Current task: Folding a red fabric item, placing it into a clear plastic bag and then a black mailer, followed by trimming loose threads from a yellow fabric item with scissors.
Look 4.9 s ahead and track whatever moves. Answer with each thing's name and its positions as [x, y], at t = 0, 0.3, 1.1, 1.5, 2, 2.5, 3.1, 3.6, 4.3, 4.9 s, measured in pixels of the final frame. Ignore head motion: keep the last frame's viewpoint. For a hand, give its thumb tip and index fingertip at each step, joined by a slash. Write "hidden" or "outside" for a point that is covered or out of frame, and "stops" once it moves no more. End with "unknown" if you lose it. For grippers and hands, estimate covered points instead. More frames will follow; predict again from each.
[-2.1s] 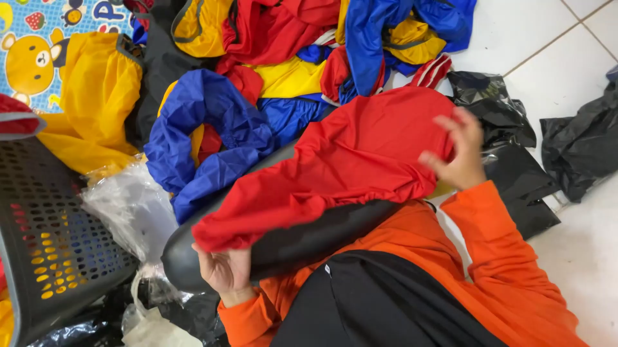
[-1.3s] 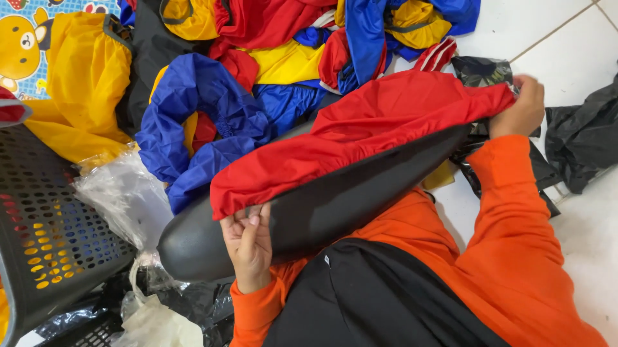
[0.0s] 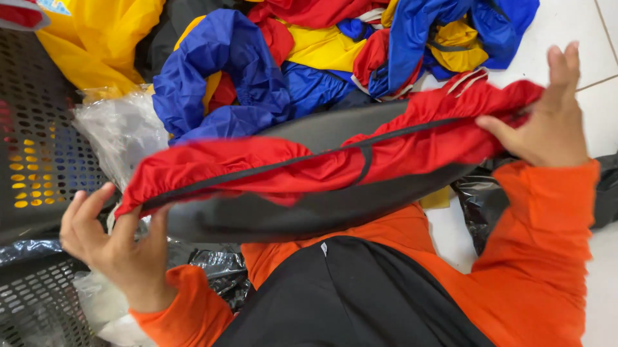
red fabric cover with black elastic trim: [338, 162] [347, 232] [323, 136] [328, 143] [326, 139] [336, 166] [325, 156] [330, 153] [333, 164] [321, 156]
left hand: [173, 195]/[143, 202] [155, 277]/[136, 270] [305, 203]/[300, 170] [285, 178]/[268, 157] [224, 187]/[228, 176] [256, 171]/[235, 140] [266, 205]/[273, 191] [206, 216]/[205, 187] [201, 255]/[184, 228] [349, 202]/[347, 179]
right hand: [482, 120]/[557, 50] [547, 183]/[537, 138] [474, 114]/[469, 115] [412, 137]/[417, 107] [485, 110]/[483, 110] [447, 102]/[453, 88] [427, 129]/[427, 116] [457, 110]/[473, 133] [479, 176]/[482, 161] [457, 173]/[464, 161]

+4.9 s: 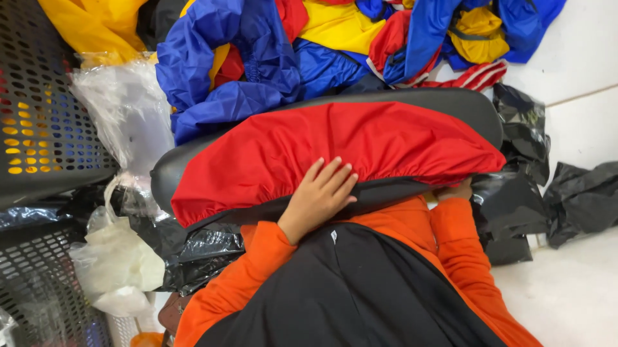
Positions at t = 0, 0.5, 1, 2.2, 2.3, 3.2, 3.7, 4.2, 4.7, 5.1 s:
red fabric cover with black elastic trim: [333, 147] [323, 146] [315, 152] [326, 152] [328, 153] [331, 135] [326, 136] [325, 131] [329, 147] [325, 144]
yellow sponge: [431, 196] [548, 132] [338, 135] [480, 107] [512, 99] [251, 165] [231, 158] [206, 175] [257, 114] [309, 93]
left hand: [359, 196]/[359, 173] [355, 201]/[352, 171] [353, 200]/[353, 176] [354, 205]/[358, 182] [352, 205]/[353, 182] [299, 185]/[296, 184] [256, 175]/[211, 171] [261, 183]/[199, 196] [271, 185]/[243, 183] [312, 175]/[272, 147]
right hand: [466, 170]/[474, 158] [560, 122]/[590, 127] [336, 140]/[338, 114] [475, 114]/[501, 108] [507, 102]/[533, 100] [256, 169]/[248, 148] [243, 177]/[237, 150] [212, 185]/[212, 163] [259, 125]/[269, 105] [311, 97]/[328, 87]

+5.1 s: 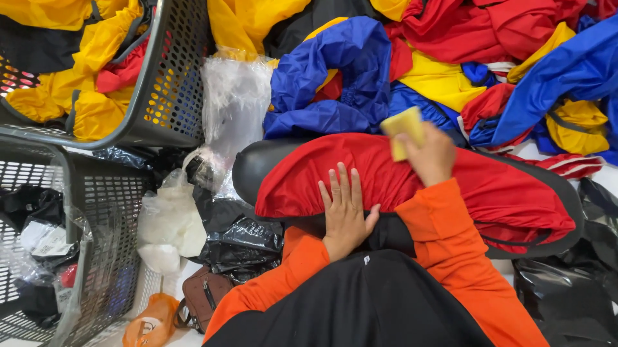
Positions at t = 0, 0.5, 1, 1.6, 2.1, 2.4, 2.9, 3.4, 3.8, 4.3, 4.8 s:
yellow sponge: [405, 133] [437, 135] [452, 167] [525, 182] [547, 193] [498, 208] outside [496, 277] stops
left hand: [378, 206]/[355, 170] [374, 210]/[349, 172] [413, 210]/[402, 173] [413, 214]/[405, 175] [416, 236]/[441, 223] [418, 234]/[441, 223] [418, 231]/[439, 221] [421, 230]/[441, 221] [419, 230]/[437, 219] stops
right hand: [399, 136]/[417, 132] [429, 139]/[448, 136] [446, 171]/[466, 167] [516, 187]/[540, 191] [544, 201]/[565, 201] [484, 218]/[508, 206] outside [597, 263]/[593, 270] [535, 242]/[545, 230] [552, 261]/[550, 250] [532, 248]/[559, 232]

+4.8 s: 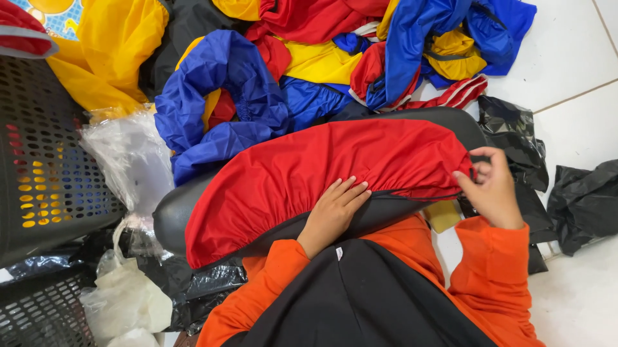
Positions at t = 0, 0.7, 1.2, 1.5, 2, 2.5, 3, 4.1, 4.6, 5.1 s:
red fabric cover with black elastic trim: [323, 169] [312, 174] [300, 178] [306, 177] [298, 178] [305, 167] [321, 163] [325, 165] [329, 167] [331, 156]
left hand: [358, 207]/[368, 190] [398, 222]/[400, 210] [364, 199]/[364, 180] [362, 200]/[357, 192] [409, 132]/[407, 122] [411, 107]/[409, 101] [232, 220]/[200, 198] [282, 244]/[261, 195] [242, 237]/[222, 194] [342, 201]/[335, 176]
right hand: [460, 177]/[475, 154] [378, 187]/[385, 175] [368, 181]/[369, 149] [364, 197]/[361, 169] [360, 199]/[370, 169] [370, 198]/[375, 172] [362, 190]/[369, 156] [283, 237]/[270, 226] [284, 237]/[269, 223] [377, 178]/[379, 149]

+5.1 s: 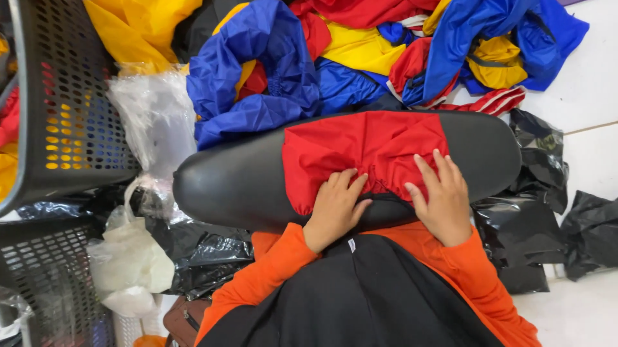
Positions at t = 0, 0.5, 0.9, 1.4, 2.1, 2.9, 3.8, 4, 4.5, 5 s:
red fabric cover with black elastic trim: [365, 154] [361, 151] [362, 154] [345, 150] [337, 149] [338, 153] [335, 168] [331, 161] stops
left hand: [369, 201]/[366, 175] [385, 205]/[391, 173] [387, 202]/[388, 175] [382, 207]/[375, 186] [367, 234]/[357, 188] [358, 193]/[359, 176] [302, 180]/[291, 158] [289, 159]/[272, 139] [335, 190]/[303, 138] [321, 185]/[296, 142]
right hand: [407, 185]/[416, 155] [388, 196]/[386, 176] [412, 185]/[447, 144] [354, 182]/[368, 148] [337, 202]/[347, 176] [373, 189]/[393, 161] [387, 158]/[381, 154] [371, 136]/[370, 132] [378, 131]/[381, 123] [376, 137]/[382, 117]

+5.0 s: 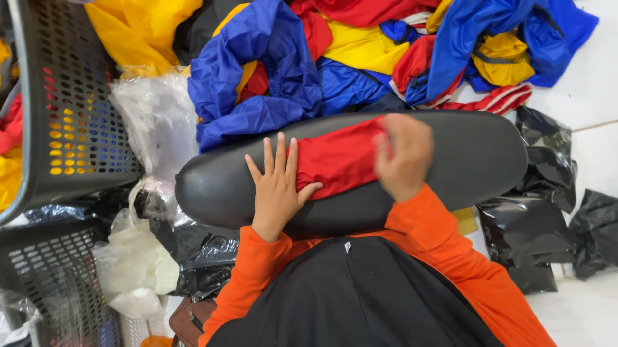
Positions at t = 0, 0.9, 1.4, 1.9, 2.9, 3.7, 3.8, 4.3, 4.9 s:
red fabric cover with black elastic trim: [336, 159] [372, 162] [382, 166] [380, 163] [376, 164] [374, 147] [375, 140] [385, 146] [376, 152]
yellow sponge: [464, 221] [464, 221] [468, 214] [504, 178] [427, 109] [441, 122] [449, 116] [357, 172] [374, 177]
left hand: [322, 185]/[296, 142] [351, 191]/[346, 158] [355, 194]/[355, 167] [369, 209]/[346, 161] [356, 198]/[335, 158] [350, 182]/[353, 171] [363, 179]/[370, 176] [368, 203]/[370, 204] [358, 199]/[367, 195]
right hand: [377, 137]/[384, 116] [475, 227]/[496, 200] [458, 215]/[462, 200] [460, 187]/[502, 151] [416, 102]/[433, 77] [434, 113]/[457, 99] [440, 113]/[461, 97] [335, 181]/[344, 149] [362, 178]/[368, 148]

